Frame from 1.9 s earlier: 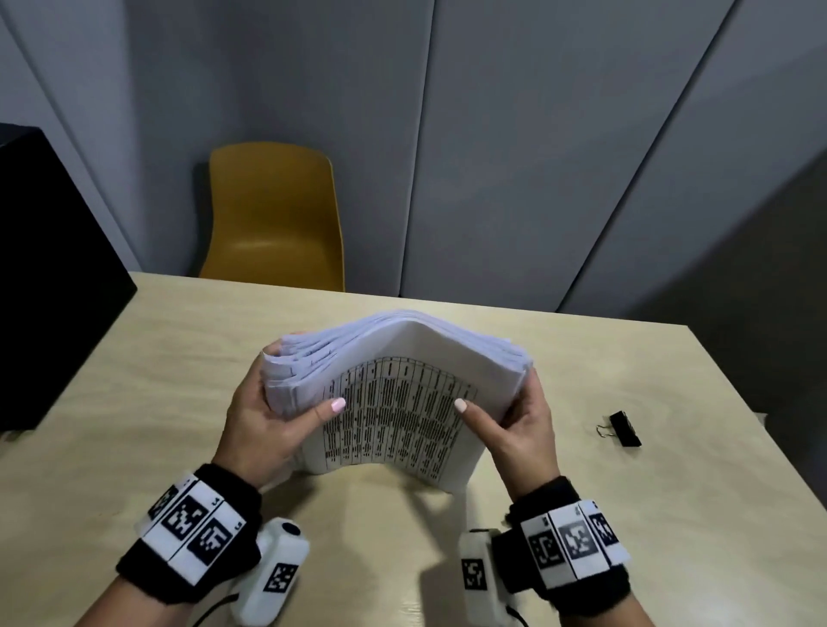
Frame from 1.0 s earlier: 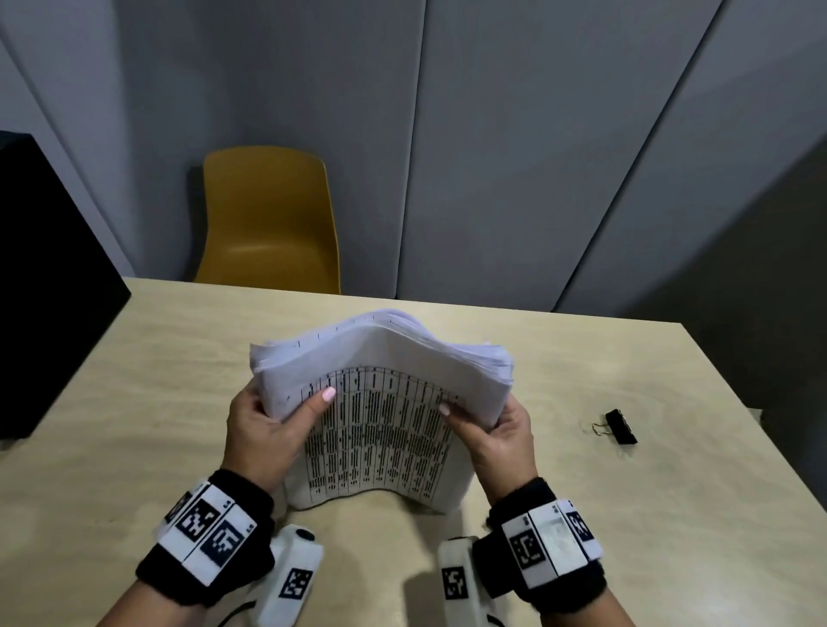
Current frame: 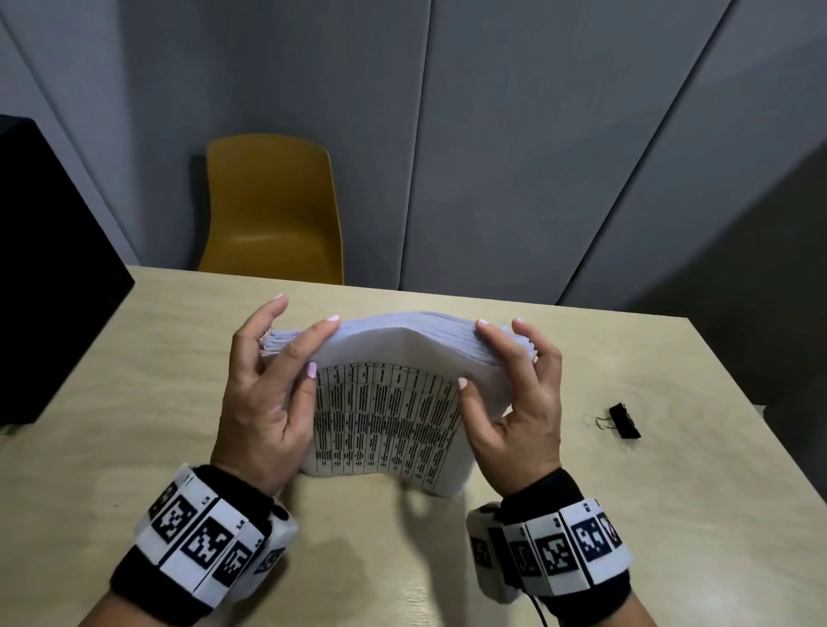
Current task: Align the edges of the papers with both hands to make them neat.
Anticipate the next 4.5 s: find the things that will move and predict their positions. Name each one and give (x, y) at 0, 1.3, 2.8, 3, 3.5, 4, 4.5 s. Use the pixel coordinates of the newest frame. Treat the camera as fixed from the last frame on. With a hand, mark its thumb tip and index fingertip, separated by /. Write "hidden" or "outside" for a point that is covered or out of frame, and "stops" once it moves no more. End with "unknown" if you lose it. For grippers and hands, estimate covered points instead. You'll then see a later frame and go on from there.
stack of printed papers: (392, 398) (393, 389) (406, 421) (411, 403) (408, 403) (395, 416) (394, 412)
left hand: (308, 363)/(325, 318) (341, 391)/(342, 383) (292, 434)/(315, 411) (330, 431)/(331, 422) (315, 422)/(315, 414) (310, 392)/(289, 361) (280, 356)/(287, 365)
right hand: (470, 381)/(479, 327) (441, 412)/(448, 410) (494, 447)/(488, 438) (469, 435)/(468, 437) (468, 440)/(473, 434) (480, 404)/(510, 374) (512, 377)/(516, 371)

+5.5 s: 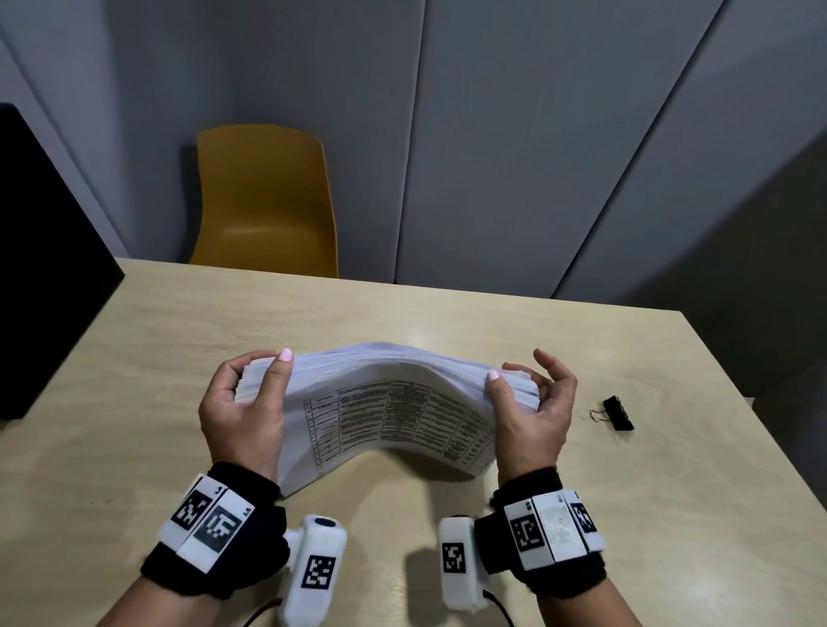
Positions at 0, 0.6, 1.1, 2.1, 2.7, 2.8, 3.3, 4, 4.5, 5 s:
left hand: (285, 349)/(276, 358) (283, 348)/(276, 354) (296, 393)/(298, 347) (315, 408)/(293, 366) (303, 399)/(292, 366) (298, 392)/(255, 335) (289, 395)/(294, 348) (309, 399)/(300, 383) (320, 421)/(310, 406) (324, 430)/(319, 422)
right hand: (493, 374)/(534, 351) (479, 399)/(488, 358) (500, 411)/(480, 364) (462, 420)/(477, 381) (470, 422)/(480, 399) (480, 411)/(526, 361) (492, 408)/(483, 362) (467, 421)/(474, 401) (456, 446)/(461, 425) (465, 448)/(467, 434)

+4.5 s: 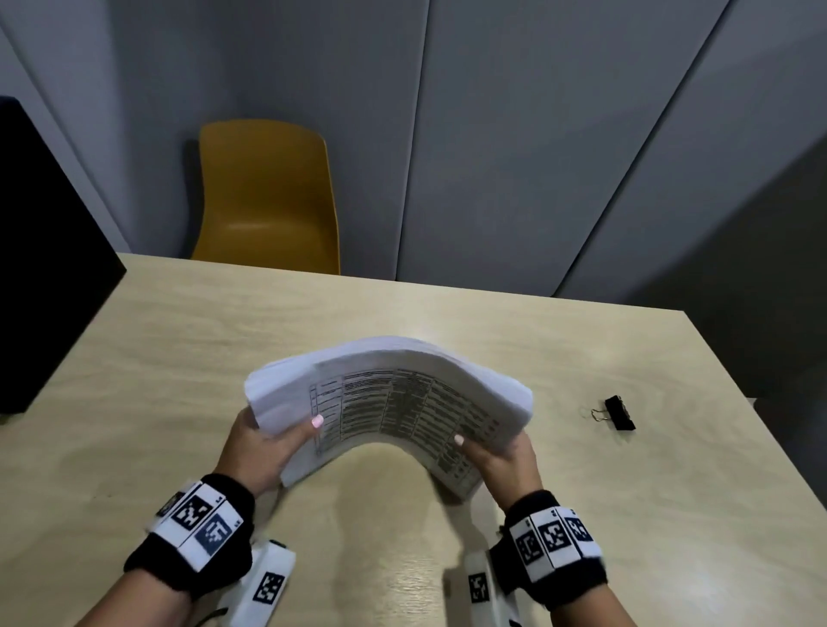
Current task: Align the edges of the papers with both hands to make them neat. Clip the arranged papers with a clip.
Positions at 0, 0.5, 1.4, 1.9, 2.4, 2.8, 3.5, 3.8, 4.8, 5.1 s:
stack of printed papers: (389, 397) (389, 403) (399, 384) (398, 394) (400, 396) (399, 404) (399, 402) (397, 400) (396, 405) (394, 446)
left hand: (321, 418)/(311, 402) (325, 427)/(320, 419) (319, 407)/(333, 377) (341, 380)/(344, 374) (307, 355)/(337, 304) (304, 344)/(318, 319) (318, 360)/(344, 311) (353, 408)/(332, 339) (345, 430)/(345, 406) (348, 452)/(347, 434)
right hand: (457, 443)/(462, 423) (466, 446)/(467, 432) (456, 405)/(456, 393) (463, 391)/(466, 383) (487, 364)/(483, 315) (513, 363)/(499, 327) (505, 383)/(471, 323) (460, 399)/(469, 348) (440, 441)/(448, 423) (437, 474)/(448, 464)

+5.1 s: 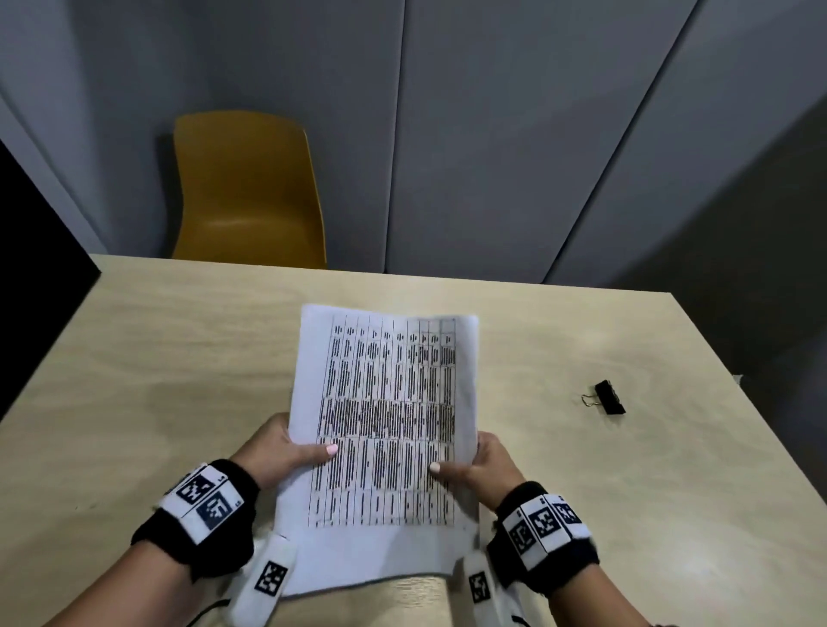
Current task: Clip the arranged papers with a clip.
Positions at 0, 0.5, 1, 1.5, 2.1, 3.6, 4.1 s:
stack of printed papers: (384, 442) (395, 474) (395, 480) (394, 479) (390, 481) (398, 484) (396, 485)
black binder clip: (607, 397) (607, 397) (602, 382) (508, 408) (427, 448) (404, 369) (405, 383)
left hand: (337, 451)/(335, 432) (345, 458)/(342, 453) (345, 464)/(345, 457) (347, 464)/(345, 458) (345, 467)/(344, 459) (346, 469)/(339, 478) (347, 472)/(352, 463)
right hand: (428, 468)/(440, 458) (444, 485)/(459, 491) (590, 385)/(598, 377) (534, 410)/(508, 399) (427, 442)/(448, 422) (416, 359)/(408, 345) (400, 422)/(385, 360)

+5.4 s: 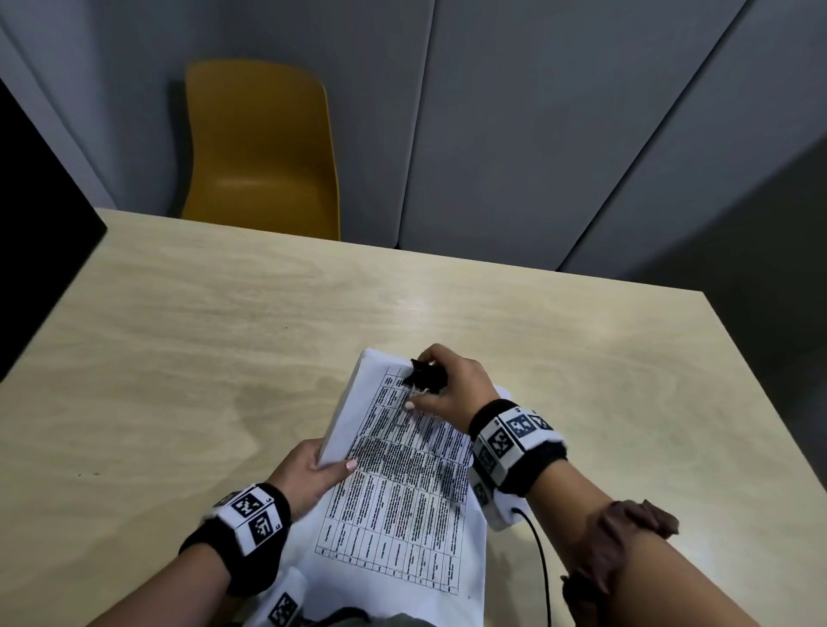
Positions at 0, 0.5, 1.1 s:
stack of printed papers: (407, 474) (404, 473) (380, 426)
black binder clip: (426, 375) (416, 369) (373, 334)
left hand: (360, 461)/(361, 449) (357, 461)/(355, 445) (329, 404)/(315, 375)
right hand: (403, 402)/(417, 369) (428, 366)/(426, 349) (460, 434)/(466, 409)

